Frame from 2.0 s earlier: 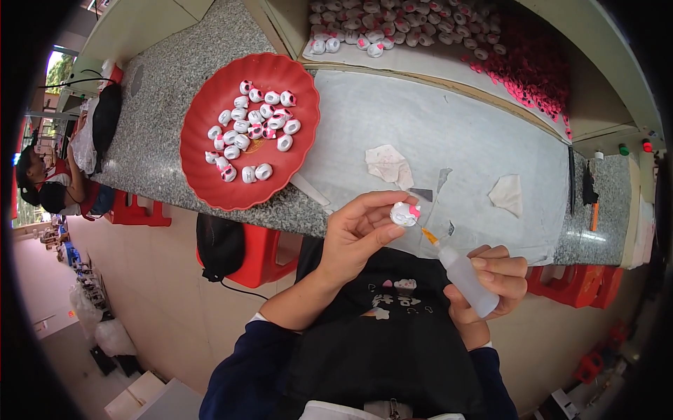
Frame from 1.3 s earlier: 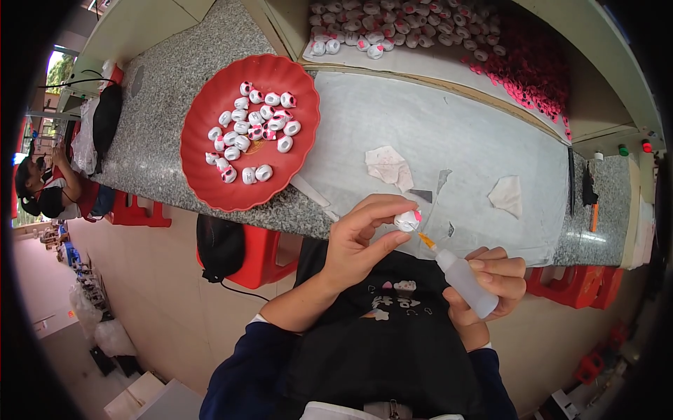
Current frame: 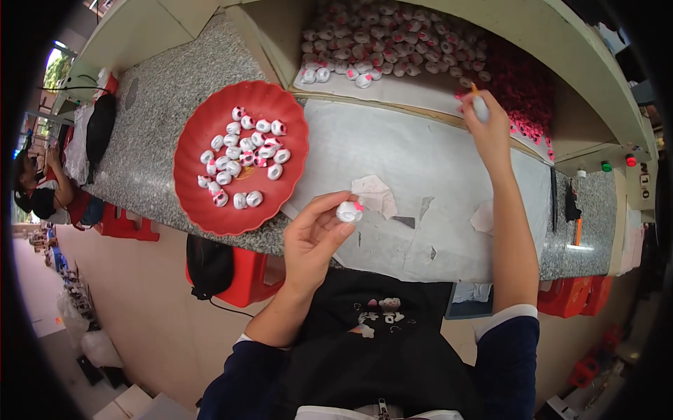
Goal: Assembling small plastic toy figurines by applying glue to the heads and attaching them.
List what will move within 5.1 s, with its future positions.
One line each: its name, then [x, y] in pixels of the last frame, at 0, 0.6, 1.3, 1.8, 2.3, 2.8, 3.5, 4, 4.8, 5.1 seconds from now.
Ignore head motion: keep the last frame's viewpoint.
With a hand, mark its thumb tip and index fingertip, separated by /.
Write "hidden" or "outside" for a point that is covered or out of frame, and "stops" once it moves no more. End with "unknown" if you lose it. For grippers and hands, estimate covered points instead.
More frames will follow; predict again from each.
translucent glue bottle with orange nozzle: [480, 107] [460, 250] [447, 257] [442, 265] [438, 259] [419, 246] [474, 239] [482, 289] [443, 309] [446, 311]
white toy head with pink bow: [349, 212] [398, 237] [400, 245] [407, 258] [404, 248] [310, 217] [234, 182] stops
white toy head with pink bow: hidden hidden hidden hidden hidden hidden [427, 76] [388, 239] [389, 244] [389, 246]
tiny pink toy sunglasses: [460, 97] [419, 239] [410, 251] [412, 265] [410, 253] hidden hidden hidden hidden hidden
left hand: [351, 229]/[346, 195] [398, 258]/[403, 224] [400, 261]/[404, 235] [396, 273]/[407, 249] [397, 264]/[403, 237] [323, 235]/[312, 212] [426, 85]/[436, 74] [382, 252]/[386, 229] unknown
right hand: [466, 107]/[464, 97] [425, 246]/[432, 242] [415, 258]/[432, 233] [408, 273]/[417, 247] [408, 261]/[410, 240] [390, 253]/[394, 216] [473, 248]/[472, 218] [468, 294]/[499, 274] [417, 326]/[461, 305] [421, 325]/[463, 308]

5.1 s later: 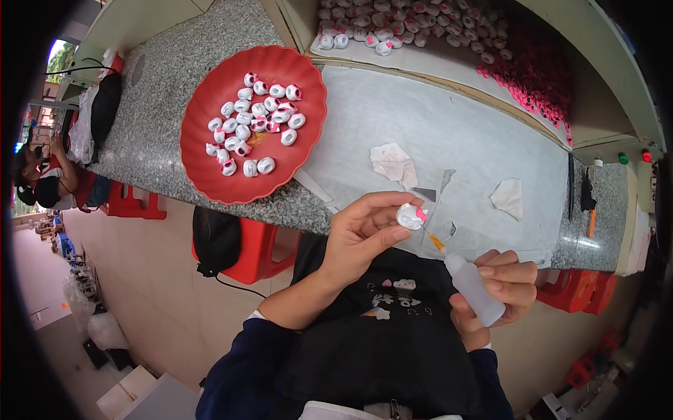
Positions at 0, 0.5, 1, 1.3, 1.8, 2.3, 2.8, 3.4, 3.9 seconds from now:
translucent glue bottle with orange nozzle: [473, 289] [471, 287] [475, 281] [503, 193] [489, 74] [482, 97] [499, 113] [460, 203] [446, 229]
white toy head with pink bow: [411, 216] [413, 218] [414, 216] [366, 182] [375, 179] [382, 183] [390, 184] [411, 203] [411, 216]
tiny pink toy sunglasses: hidden hidden hidden hidden hidden hidden [478, 99] [412, 212] [415, 223]
left hand: [405, 233]/[408, 198] [408, 234]/[411, 200] [410, 234]/[417, 205] [369, 202]/[361, 166] [378, 198]/[371, 164] [382, 202]/[375, 166] [388, 203]/[383, 167] [403, 217]/[407, 194] [401, 232]/[406, 205]
right hand: [446, 303]/[491, 285] [443, 303]/[490, 285] [445, 294]/[492, 275] [493, 193]/[509, 185] [482, 77]/[489, 70] [478, 98]/[480, 87] [487, 112]/[487, 102] [429, 213]/[434, 208] [410, 240]/[422, 199]

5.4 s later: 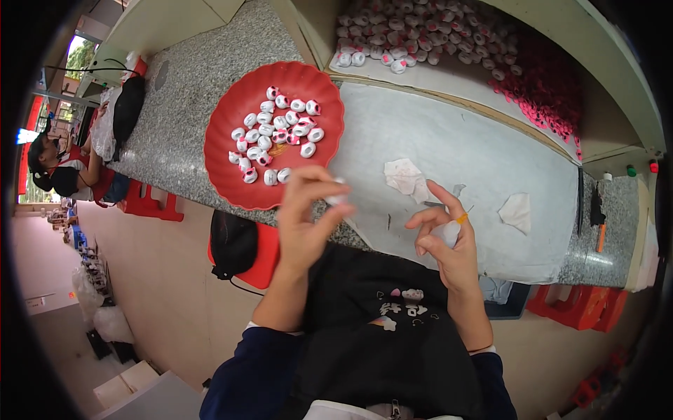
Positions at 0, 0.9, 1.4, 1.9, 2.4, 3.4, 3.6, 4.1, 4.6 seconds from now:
translucent glue bottle with orange nozzle: [447, 233] [524, 237] [480, 291] [479, 291] [491, 264] [507, 219] [517, 122] [520, 131] [472, 228]
white toy head with pink bow: hidden [418, 177] [419, 226] [420, 227] [422, 229] [387, 195] [387, 189] [403, 193] [420, 217]
tiny pink toy sunglasses: hidden hidden hidden hidden hidden hidden hidden [483, 117] [421, 228]
left hand: [350, 210]/[342, 190] [422, 192]/[428, 168] [415, 245]/[416, 209] [418, 245]/[419, 210] [419, 246]/[420, 211] [389, 213]/[385, 175] [389, 205]/[381, 168] [402, 210]/[397, 174] [413, 230]/[417, 207]
right hand: [421, 237]/[427, 197] [518, 249]/[531, 228] [448, 308]/[498, 287] [450, 307]/[495, 290] unknown

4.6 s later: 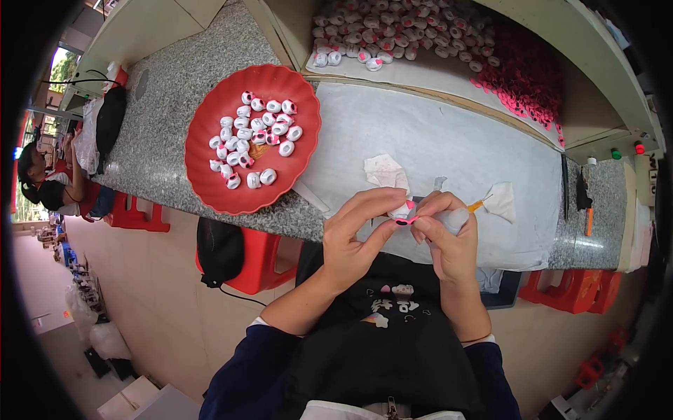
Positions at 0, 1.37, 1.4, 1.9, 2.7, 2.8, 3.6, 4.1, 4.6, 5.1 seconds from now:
translucent glue bottle with orange nozzle: [455, 218] [443, 230] [441, 230] [436, 217] [489, 220] [501, 223] [459, 272] [462, 272] [457, 273] [472, 249]
white toy head with pink bow: [403, 211] [408, 223] [407, 223] [304, 182] [277, 160] stops
white toy head with pink bow: hidden hidden hidden hidden [407, 151] [401, 182] [398, 213] [400, 216] [402, 219] [390, 204]
left hand: [396, 225]/[398, 201] [399, 237]/[405, 213] [399, 236]/[405, 213] [326, 196]/[312, 173] [401, 152]/[404, 141] [399, 188]/[405, 172] [398, 232]/[395, 196] unknown
right hand: [419, 221]/[425, 215] [411, 236]/[414, 211] [411, 235]/[414, 212] [405, 224]/[411, 173] [484, 229]/[492, 204] [490, 232]/[505, 209] [426, 284]/[472, 266] [432, 285]/[477, 266] [428, 288]/[471, 269] [445, 265]/[484, 242]

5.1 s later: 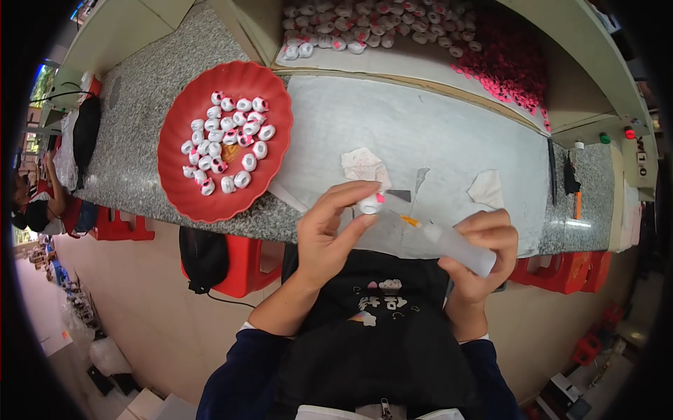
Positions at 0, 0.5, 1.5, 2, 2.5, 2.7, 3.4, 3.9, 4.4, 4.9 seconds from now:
translucent glue bottle with orange nozzle: [460, 248] [463, 68] [436, 218] [428, 231] [428, 230] [427, 228] [429, 213] [478, 221] [464, 216] [459, 228]
white toy head with pink bow: [370, 203] [347, 178] [384, 212] [386, 219] [394, 225] [394, 222] [258, 173] hidden hidden hidden
tiny pink toy sunglasses: hidden hidden [388, 223] [391, 224] [399, 230] [399, 227] hidden hidden hidden hidden
left hand: [374, 223]/[371, 190] [354, 195]/[342, 160] [380, 222]/[381, 198] [379, 234]/[379, 211] [383, 239]/[389, 213] [381, 234]/[388, 209] [280, 182]/[262, 158] outside [423, 35]/[417, 18] [454, 90]/[462, 79]
right hand: [432, 266]/[472, 239] [463, 77]/[468, 71] [401, 223]/[407, 217] [392, 241]/[408, 202] [397, 237]/[400, 214] [397, 233]/[399, 210] [400, 221]/[402, 178] [452, 223]/[454, 201] [440, 218]/[441, 200] [433, 231]/[438, 208]

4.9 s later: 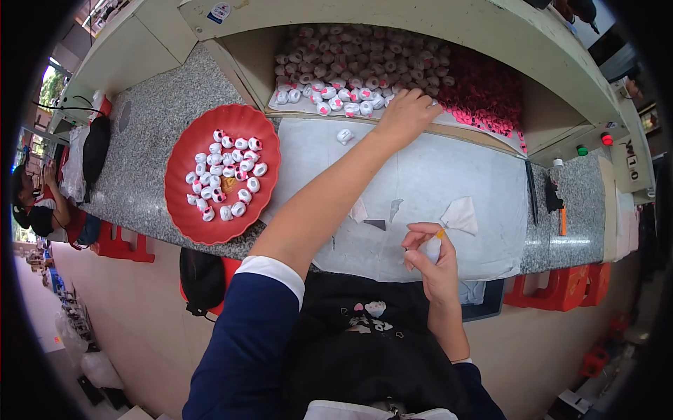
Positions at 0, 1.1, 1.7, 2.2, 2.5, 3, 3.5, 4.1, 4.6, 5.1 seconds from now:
translucent glue bottle with orange nozzle: [430, 250] [423, 275] [425, 276] [420, 277] [423, 275] [473, 130] [466, 141] [410, 234] [399, 248] [404, 249]
white toy head with pink bow: [433, 103] [365, 227] [368, 230] [368, 233] [370, 231] [340, 211] [350, 209] [365, 232] [365, 241] [371, 245]
tiny pink toy sunglasses: hidden hidden hidden hidden hidden hidden hidden [367, 238] [369, 245] [376, 249]
left hand: [430, 123]/[437, 113] [363, 241]/[363, 209] [365, 244]/[364, 211] [368, 248]/[371, 219] [370, 247]/[372, 220] [342, 225]/[336, 197] [351, 225]/[348, 195] [360, 242]/[362, 221] [357, 253]/[361, 229] [363, 255]/[371, 232]
right hand: [406, 254]/[410, 233] [397, 287]/[435, 268] [401, 292]/[440, 271] [395, 292]/[435, 272] [397, 291]/[435, 269] [463, 132]/[466, 117] [455, 141]/[458, 131] [377, 241]/[383, 236] [371, 255]/[381, 225] [374, 254]/[379, 237]

